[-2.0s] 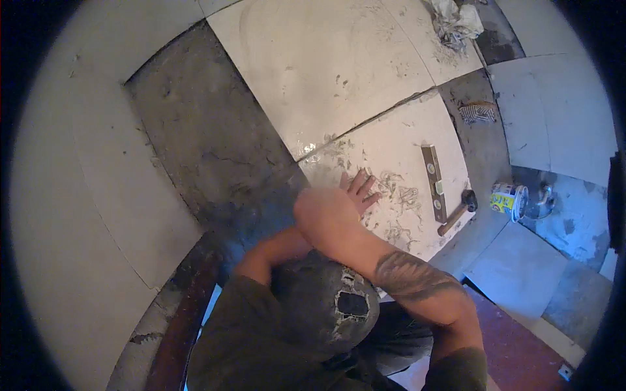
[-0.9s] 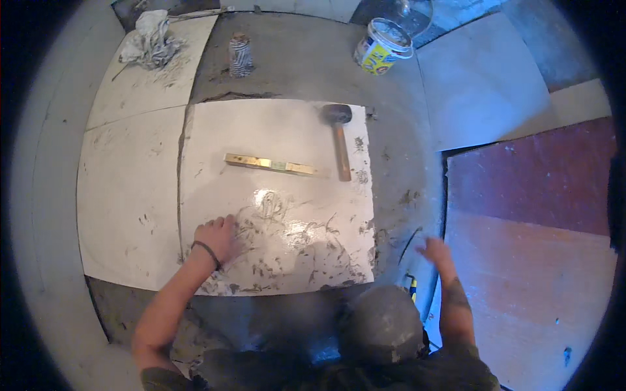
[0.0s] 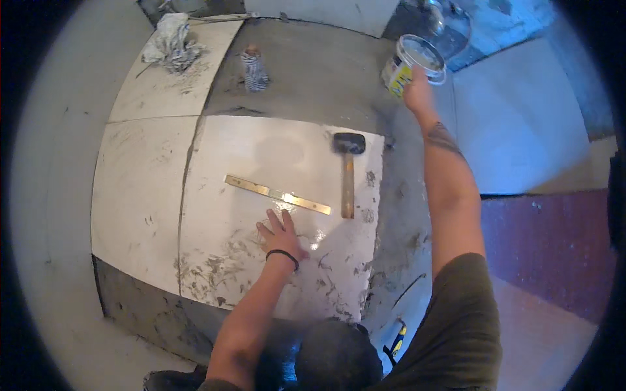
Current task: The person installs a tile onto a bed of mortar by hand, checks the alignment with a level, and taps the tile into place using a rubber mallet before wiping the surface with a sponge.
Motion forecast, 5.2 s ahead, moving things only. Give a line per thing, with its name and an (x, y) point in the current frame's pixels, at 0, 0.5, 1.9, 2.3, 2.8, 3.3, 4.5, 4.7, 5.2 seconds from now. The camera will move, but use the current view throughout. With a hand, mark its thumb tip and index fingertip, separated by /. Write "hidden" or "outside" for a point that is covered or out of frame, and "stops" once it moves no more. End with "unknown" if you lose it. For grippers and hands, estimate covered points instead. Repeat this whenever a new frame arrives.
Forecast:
small white bucket with yellow label: (411, 66) (410, 68) (456, 176) stops
blue sponge: hidden hidden hidden hidden hidden (406, 125) (203, 145) (199, 173) (191, 239)
left hand: (303, 256)/(284, 210) (310, 257)/(285, 213) (308, 256)/(281, 212) (302, 240)/(289, 215) (306, 248)/(289, 209) (246, 243)/(210, 214) (231, 222)/(223, 209) (230, 223)/(222, 210) (239, 233)/(230, 224)
right hand: (406, 85)/(413, 66) (413, 79)/(420, 61) (478, 193)/(476, 187) (455, 165)/(450, 160) (464, 156)/(454, 156) (394, 129)/(402, 110) (204, 142)/(198, 138) (197, 170)/(192, 164) (187, 237)/(182, 231)

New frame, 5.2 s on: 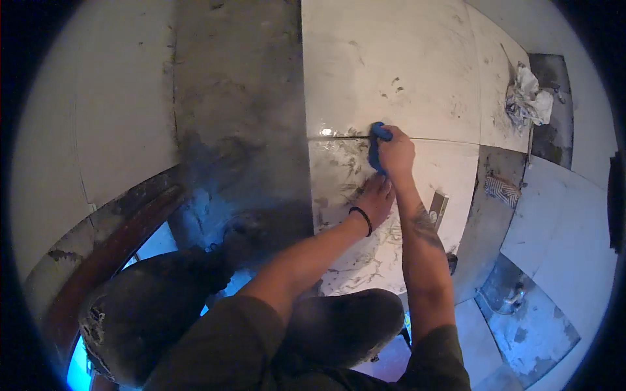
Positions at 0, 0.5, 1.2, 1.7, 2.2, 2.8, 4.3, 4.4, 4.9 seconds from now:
rubber mallet with wooden handle: (431, 271) (431, 271) (431, 271) (431, 271) (431, 271) (459, 248) (392, 204) (390, 208) (416, 212)
blue sponge: (378, 143) (277, 130) (425, 352) hidden hidden hidden hidden hidden hidden
left hand: (389, 197)/(391, 181) (381, 199)/(386, 182) (375, 168)/(384, 127) (339, 157)/(358, 121) (348, 187)/(374, 141) (357, 193)/(374, 141) (353, 187)/(373, 138) (352, 188)/(371, 138) (376, 179)/(396, 139)
right hand: (382, 140)/(383, 128) (280, 135)/(290, 115) (445, 344)/(450, 348) (375, 327)/(380, 325) (415, 281)/(419, 283) (443, 248)/(435, 247) (375, 207)/(363, 207) (376, 209)/(363, 207) (406, 224)/(388, 218)

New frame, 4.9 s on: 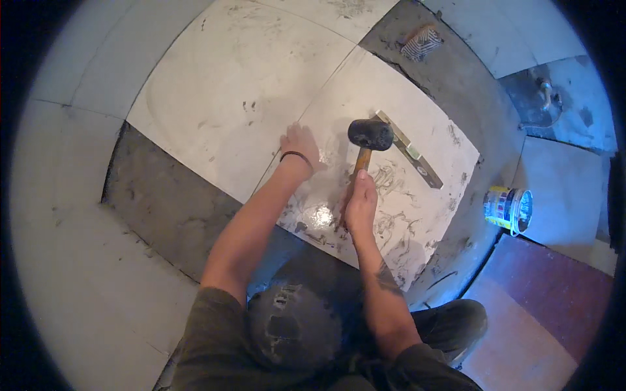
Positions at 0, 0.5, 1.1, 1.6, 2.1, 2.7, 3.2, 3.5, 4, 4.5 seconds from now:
rubber mallet with wooden handle: (365, 155) (364, 172) (350, 182) (347, 184) (353, 172) (399, 240) (391, 237) (393, 238) (388, 232) (409, 237)
left hand: (325, 167)/(303, 127) (319, 201)/(303, 173) (313, 197)/(303, 174) (311, 195)/(303, 175) (301, 192)/(280, 166) (317, 188)/(314, 148) (347, 201)/(332, 168) (335, 198)/(317, 167) (293, 184)/(264, 164) (347, 204)/(331, 174)
right hand: (364, 175)/(351, 186) (360, 188)/(348, 203) (343, 197)/(339, 210) (346, 203)/(342, 212) (365, 186)/(373, 203) (397, 259)/(395, 261) (387, 255)/(385, 255) (389, 255)/(388, 256) (381, 257)/(382, 251) (398, 256)/(398, 255)

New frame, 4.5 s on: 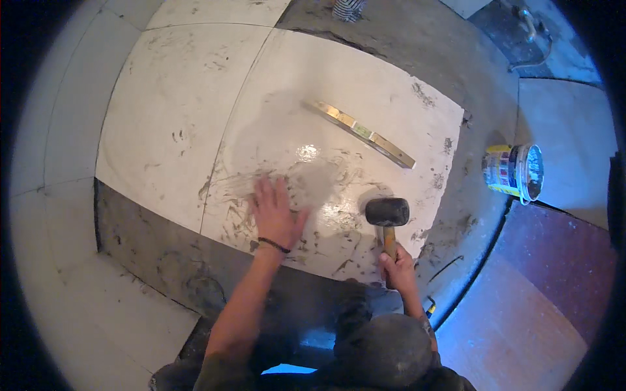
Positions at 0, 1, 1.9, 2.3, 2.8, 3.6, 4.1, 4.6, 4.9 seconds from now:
rubber mallet with wooden handle: (388, 231) (378, 220) (342, 219) (336, 213) (333, 220) stops
blue sponge: hidden hidden hidden hidden hidden hidden (443, 82) (301, 56) (278, 33)
left hand: (305, 208)/(277, 180) (242, 206)/(213, 194) (278, 220)/(245, 203) (277, 225)/(240, 208) (234, 211)/(205, 198) (274, 214)/(244, 193) (288, 225)/(252, 206) (295, 230)/(261, 211) (297, 232)/(265, 211)
right hand: (378, 255)/(381, 253) (375, 247)/(377, 241) (351, 252)/(355, 242) (344, 245)/(351, 235) (526, 157)/(527, 153) (517, 153)/(514, 150) (440, 88)/(451, 62) (305, 61)/(304, 41) (280, 37)/(287, 27)

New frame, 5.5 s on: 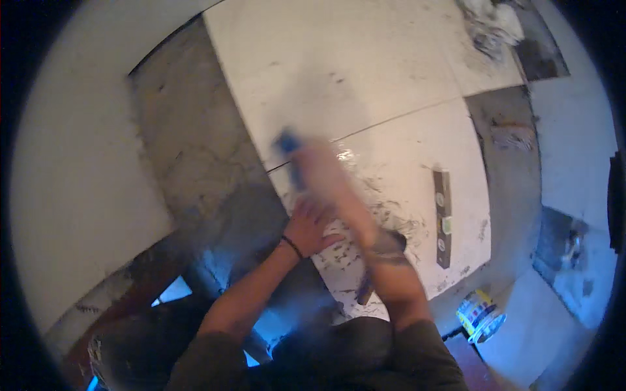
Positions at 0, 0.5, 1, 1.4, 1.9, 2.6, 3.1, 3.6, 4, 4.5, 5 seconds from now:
blue sponge: (289, 150) (233, 178) (514, 306) (488, 318) hidden hidden (510, 295) (382, 114) (277, 157) (381, 186) (399, 180)
left hand: (338, 237)/(334, 203) (333, 232)/(331, 203) (301, 192)/(288, 159) (297, 179)/(291, 149) (344, 247)/(347, 214) (347, 249)/(340, 217) (321, 190)/(302, 156) (278, 196)/(252, 176) (269, 203)/(254, 185) (346, 240)/(348, 220) (335, 234)/(336, 206)
right hand: (303, 152)/(304, 148) (247, 185)/(250, 180) (514, 307)/(516, 301) (487, 317)/(488, 318) (486, 313)/(482, 312) (492, 312)/(491, 309) (501, 292)/(510, 292) (387, 129)/(388, 122) (288, 173)/(296, 153) (418, 183)/(425, 172) (477, 239)/(488, 237)

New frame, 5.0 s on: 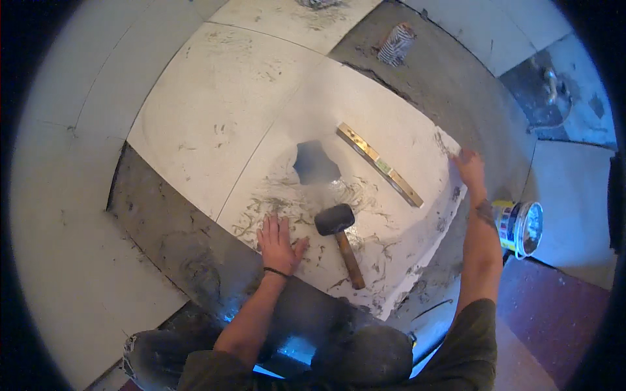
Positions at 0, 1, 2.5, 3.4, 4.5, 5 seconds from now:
blue sponge: (316, 163) (316, 163) (316, 163) (438, 207) hidden (549, 208)
left hand: (303, 240)/(284, 217) (308, 240)/(284, 219) (265, 231)/(240, 217) (213, 220)/(208, 215) (243, 214)/(227, 201) (289, 220)/(277, 196)
right hand: (453, 157)/(464, 147) (452, 155)/(466, 148) (328, 192)/(326, 158) (449, 233)/(451, 212) (523, 213)/(521, 210) (540, 202)/(545, 199)

